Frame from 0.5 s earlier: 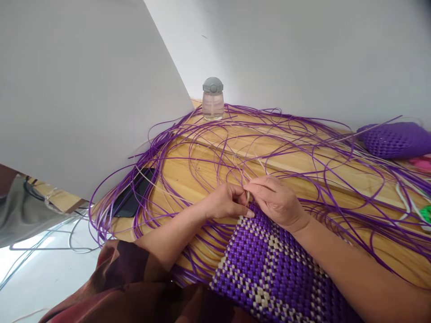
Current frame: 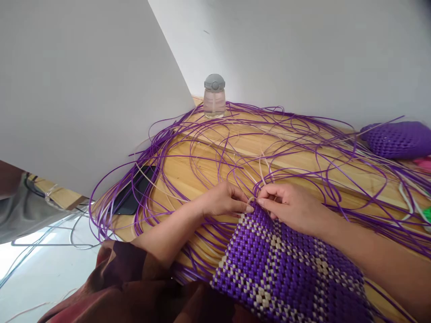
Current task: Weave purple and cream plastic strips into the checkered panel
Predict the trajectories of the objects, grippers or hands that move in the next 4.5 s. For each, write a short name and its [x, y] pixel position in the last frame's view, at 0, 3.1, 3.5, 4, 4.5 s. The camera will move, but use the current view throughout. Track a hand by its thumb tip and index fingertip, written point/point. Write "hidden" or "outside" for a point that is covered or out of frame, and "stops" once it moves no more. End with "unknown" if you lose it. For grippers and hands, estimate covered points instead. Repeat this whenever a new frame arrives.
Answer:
cream plastic strip: [252, 203] [267, 253] [266, 256] [268, 257] [261, 261]
left hand: [258, 211]/[251, 212] [257, 208]/[246, 209] [258, 207]/[247, 208] [259, 209]/[250, 209] [260, 209]/[248, 196]
right hand: [261, 199]/[263, 208] [279, 176]/[256, 169] [261, 184]/[253, 186] [242, 180]/[237, 184] [271, 197]/[261, 201]

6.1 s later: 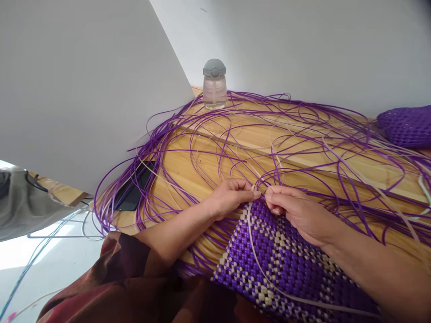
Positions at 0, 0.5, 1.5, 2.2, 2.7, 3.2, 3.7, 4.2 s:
cream plastic strip: [258, 260] [253, 264] [270, 215] [254, 188] [261, 179] stops
purple plastic strip: hidden hidden hidden hidden hidden [263, 200] [268, 194] [263, 190]
left hand: [267, 193]/[252, 198] [266, 197]/[253, 199] [265, 195]/[251, 199] [262, 197]/[250, 200] stops

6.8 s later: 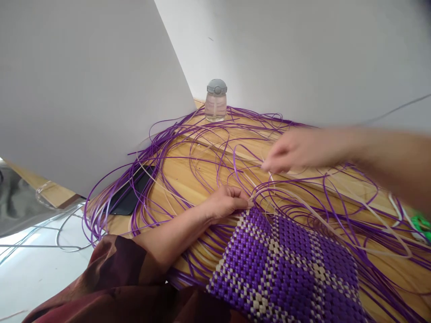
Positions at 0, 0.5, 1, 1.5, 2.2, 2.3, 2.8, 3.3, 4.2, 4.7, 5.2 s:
purple and cream checkered woven panel: [284, 267] [286, 269] [284, 269] [284, 271] [285, 270] [286, 269] [286, 270] [286, 269] [281, 274] stops
cream plastic strip: [296, 197] [316, 242] [286, 235] [310, 254] [249, 205] [250, 205] [251, 206] [250, 208] [250, 205] [251, 216] [252, 217]
purple plastic strip: [242, 153] [252, 172] [260, 159] [231, 156] [238, 164] [239, 162] [231, 155] [227, 158] [223, 158] [229, 163] [229, 163]
left hand: [258, 206]/[249, 208] [260, 208]/[250, 208] [253, 194]/[252, 199] [256, 200]/[247, 199] [254, 203]/[241, 202] [255, 202]/[242, 203] [254, 201]/[249, 199] [257, 200]/[247, 198] [257, 204]/[242, 201] [256, 202]/[241, 200] [260, 203]/[249, 208]
right hand: [254, 166]/[259, 169] [237, 191]/[245, 197] [234, 190]/[240, 190] [258, 203]/[251, 202] [250, 200]/[249, 202] [251, 201]/[249, 202] [253, 204]/[255, 200] [253, 204]/[254, 198] [250, 216]/[250, 214] [254, 231]/[254, 236] [250, 225]/[252, 235]

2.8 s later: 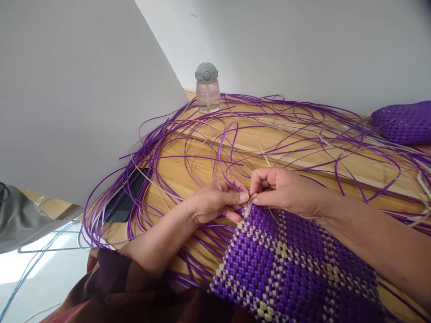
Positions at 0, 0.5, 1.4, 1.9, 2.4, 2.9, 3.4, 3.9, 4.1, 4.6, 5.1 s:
purple and cream checkered woven panel: [295, 267] [294, 266] [289, 272] [289, 270] [288, 273] [293, 279] [290, 274] [291, 269] [290, 268] [287, 265] [272, 259]
cream plastic strip: [250, 205] [249, 206] [249, 203] [250, 216] [251, 216] [249, 220] [251, 220] [258, 178] [256, 180] [261, 176] [268, 177]
purple plastic strip: [224, 148] [219, 151] [215, 152] [222, 157] [222, 158] [229, 158] [224, 158] [222, 156] [221, 159] [223, 152] [134, 61]
bunch of purple and cream strips: hidden hidden hidden hidden hidden hidden hidden [263, 162] [267, 159] [278, 165] [289, 170]
left hand: [252, 199]/[247, 196] [255, 198]/[246, 195] [256, 202]/[240, 199] [255, 199]/[239, 197] [259, 201]/[249, 206] [260, 202]/[249, 206] [260, 201]/[249, 206] [256, 194]/[248, 206] [260, 200]/[249, 206] [236, 173]/[235, 185] [132, 96]/[130, 98]
right hand: [251, 202]/[254, 197] [252, 201]/[253, 195] [249, 216]/[248, 213] [254, 233]/[254, 238] [249, 226]/[252, 236] [253, 203]/[257, 211] [245, 182]/[252, 190] [266, 155]/[265, 164] [259, 162]/[255, 170] [271, 165]/[270, 174] unknown

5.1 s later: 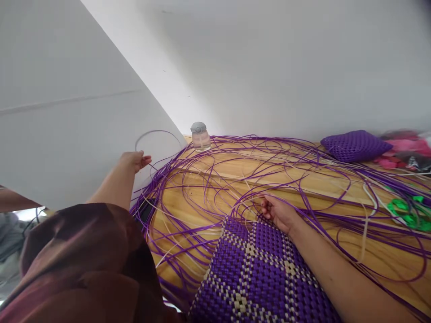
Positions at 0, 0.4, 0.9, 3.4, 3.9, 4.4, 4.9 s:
purple and cream checkered woven panel: [259, 274] [266, 288] [267, 286] [268, 264] stops
bunch of purple and cream strips: [256, 189] [266, 192] [271, 188] [227, 158] [247, 131] [239, 169] [239, 169]
left hand: [149, 151]/[147, 152] [240, 214]/[232, 222] [248, 230]/[247, 234] [226, 156]/[224, 156] [242, 142]/[238, 142] [237, 196]/[223, 216] [249, 229]/[252, 235]

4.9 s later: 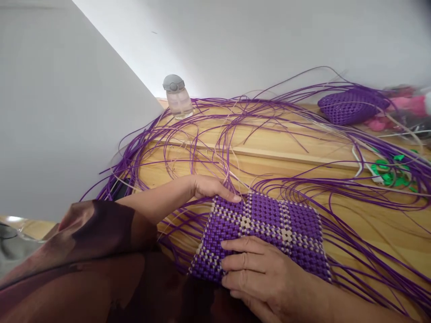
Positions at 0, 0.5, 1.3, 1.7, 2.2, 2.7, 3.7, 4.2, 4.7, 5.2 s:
purple and cream checkered woven panel: [259, 240] [260, 242] [262, 245] [261, 244] [261, 244] [261, 246] [258, 247] [259, 247] [256, 249] [258, 251]
bunch of purple and cream strips: [228, 139] [221, 145] [217, 144] [229, 143] [224, 144] [223, 144] [217, 142] stops
second cream plastic strip: hidden hidden hidden [252, 168] [239, 171] [252, 183] [249, 171] [248, 193] [270, 236] [259, 251]
left hand: [241, 204]/[244, 209] [237, 202]/[243, 202] [240, 207]/[240, 205] [245, 205]/[241, 202] [243, 203]/[239, 201] [244, 206]/[240, 208] [245, 206]/[243, 203] [246, 206]/[244, 201] [244, 210]/[245, 205] [249, 208]/[245, 204]
right hand: [238, 293]/[225, 290] [252, 217]/[244, 215] [239, 195]/[246, 199] [248, 184]/[256, 192] [249, 191]/[242, 188] [256, 194]/[258, 199] [250, 191]/[246, 192] [252, 188]/[255, 194] [247, 196]/[254, 200] [246, 194]/[246, 197]

